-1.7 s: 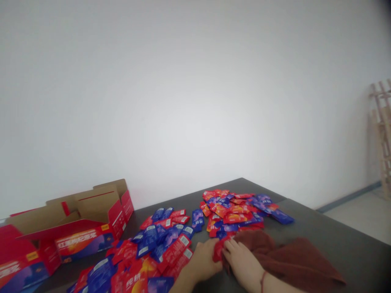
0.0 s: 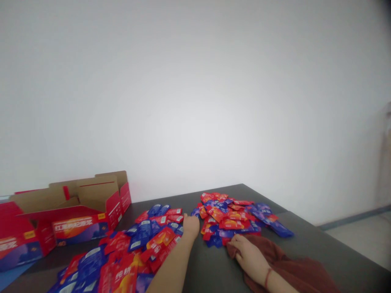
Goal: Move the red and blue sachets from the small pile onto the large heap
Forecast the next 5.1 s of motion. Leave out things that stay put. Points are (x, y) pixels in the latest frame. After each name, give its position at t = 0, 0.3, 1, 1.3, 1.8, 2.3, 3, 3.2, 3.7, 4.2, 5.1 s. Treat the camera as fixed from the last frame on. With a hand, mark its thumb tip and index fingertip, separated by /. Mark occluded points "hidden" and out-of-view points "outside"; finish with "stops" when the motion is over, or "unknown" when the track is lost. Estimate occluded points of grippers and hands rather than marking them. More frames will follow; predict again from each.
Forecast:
brown cloth: (290, 269) (294, 278) (279, 272) (284, 276) (275, 273) (273, 274) (271, 274) (274, 273) (273, 270) (268, 263) (291, 275)
blue sachet: (195, 215) (206, 225) (210, 250) (212, 264) (205, 256) (204, 251) (206, 257) (210, 255) (207, 254) (209, 251) (221, 248)
right hand: (238, 254)/(232, 258) (237, 243)/(229, 239) (217, 268)/(210, 267) (227, 273)/(215, 267) (215, 257)/(210, 262) (211, 255)/(207, 257) (210, 255)/(207, 255) (216, 256)/(211, 250) (217, 257)/(210, 253) (211, 240)/(209, 241) (234, 240)/(231, 243)

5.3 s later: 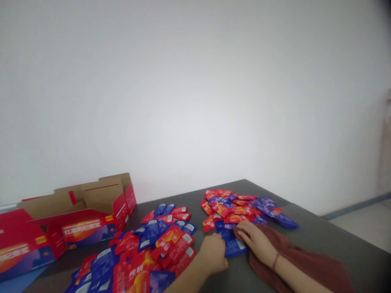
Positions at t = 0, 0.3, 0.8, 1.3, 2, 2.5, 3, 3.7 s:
brown cloth: (298, 260) (296, 261) (288, 261) (284, 261) (276, 258) (284, 258) (290, 255) (295, 260)
blue sachet: (234, 246) (226, 238) (217, 247) (217, 246) (208, 248) (220, 246) (221, 244) (208, 242)
left hand: (227, 261)/(224, 251) (215, 238)/(217, 236) (207, 243)/(211, 233) (209, 245)/(213, 235) (209, 240)/(213, 236) (214, 243)/(216, 238) (206, 242)/(211, 236) (204, 254)/(202, 231)
right hand: (240, 233)/(235, 234) (242, 227)/(236, 223) (222, 240)/(220, 242) (224, 244)/(221, 246) (214, 250)/(210, 250) (228, 240)/(224, 244) (239, 239)/(235, 242) (239, 240)/(235, 244)

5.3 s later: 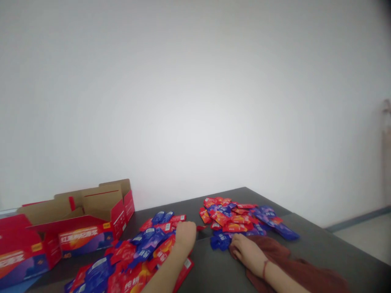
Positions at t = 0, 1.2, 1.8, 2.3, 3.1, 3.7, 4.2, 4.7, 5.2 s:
brown cloth: (293, 267) (278, 270) (278, 274) (277, 274) (289, 279) (302, 282) (286, 277) (288, 278) (294, 281)
red sachet: (199, 229) (212, 270) (211, 265) (208, 266) (218, 264) (228, 259) (213, 261) (216, 261) (219, 261)
left hand: (191, 230)/(194, 233) (202, 261)/(207, 261) (205, 263)/(208, 262) (208, 260)/(209, 261) (213, 262)/(211, 263) (207, 268)/(219, 264) (205, 269)/(212, 240) (211, 269)/(216, 241) (220, 269)/(219, 243)
right hand: (237, 251)/(234, 258) (211, 267)/(210, 270) (215, 271)/(212, 276) (210, 265)/(209, 266) (228, 258)/(227, 263) (237, 242)/(230, 240) (220, 268)/(219, 271) (222, 256)/(219, 259) (226, 258)/(223, 261)

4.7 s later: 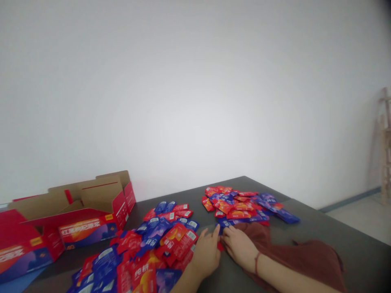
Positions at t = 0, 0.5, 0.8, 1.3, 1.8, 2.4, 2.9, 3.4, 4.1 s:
brown cloth: (290, 256) (295, 259) (304, 260) (307, 255) (307, 260) (309, 257) (295, 256) (299, 260) (292, 258)
red sachet: (221, 245) (224, 245) (232, 239) (237, 235) (231, 239) (239, 236) (222, 245) (227, 243) (221, 241)
left hand: (217, 252)/(220, 227) (225, 252)/(223, 229) (225, 253)/(222, 230) (225, 247)/(226, 241) unknown
right hand: (226, 240)/(223, 243) (231, 242)/(227, 244) (243, 232)/(240, 234) (248, 232)/(244, 233) (240, 242)/(238, 241) (249, 228)/(247, 228) (226, 243)/(223, 245) (232, 236)/(229, 238) (228, 250)/(224, 255)

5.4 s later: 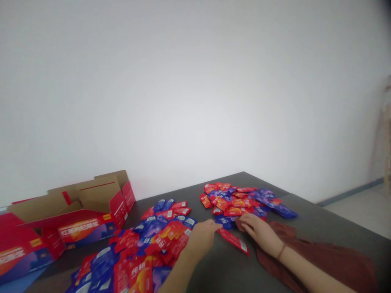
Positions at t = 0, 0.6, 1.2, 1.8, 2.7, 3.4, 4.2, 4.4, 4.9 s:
brown cloth: (305, 256) (304, 261) (294, 255) (286, 249) (297, 250) (301, 251) (301, 254) stops
red sachet: (233, 240) (225, 249) (219, 240) (215, 239) (224, 235) (164, 222) stops
left hand: (214, 231)/(223, 228) (214, 240)/(213, 239) (217, 235)/(218, 238) (212, 233)/(213, 235) (213, 233)/(212, 234) (150, 222)/(154, 222) (220, 237)/(223, 238) (220, 233)/(218, 238) (219, 241)/(217, 238)
right hand: (243, 224)/(238, 226) (228, 239)/(225, 241) (224, 245)/(222, 248) (219, 238)/(219, 245) (238, 230)/(235, 234) (241, 227)/(240, 232) (240, 216)/(234, 216) (243, 213)/(236, 210) (235, 224)/(233, 227)

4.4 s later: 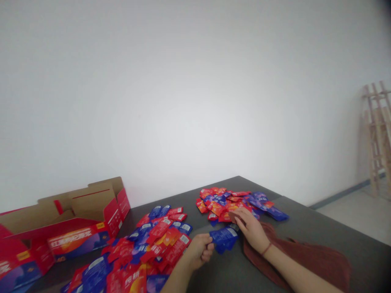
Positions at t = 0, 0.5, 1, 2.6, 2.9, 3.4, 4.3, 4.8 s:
blue sachet: (223, 238) (223, 242) (218, 244) (224, 259) (219, 250) (228, 257) (217, 262) (214, 259)
left hand: (215, 238)/(213, 243) (215, 247)/(213, 244) (215, 245)/(213, 244) (212, 242)/(212, 251) (209, 239)/(212, 241) (218, 254)/(213, 246) (211, 249)/(216, 247) (209, 246)/(213, 248)
right hand: (237, 217)/(230, 214) (230, 228)/(228, 232) (224, 236)/(222, 240) (222, 240)/(224, 246) (224, 240)/(223, 245) (236, 237)/(235, 244) (221, 259)/(221, 263) (220, 255)/(220, 259)

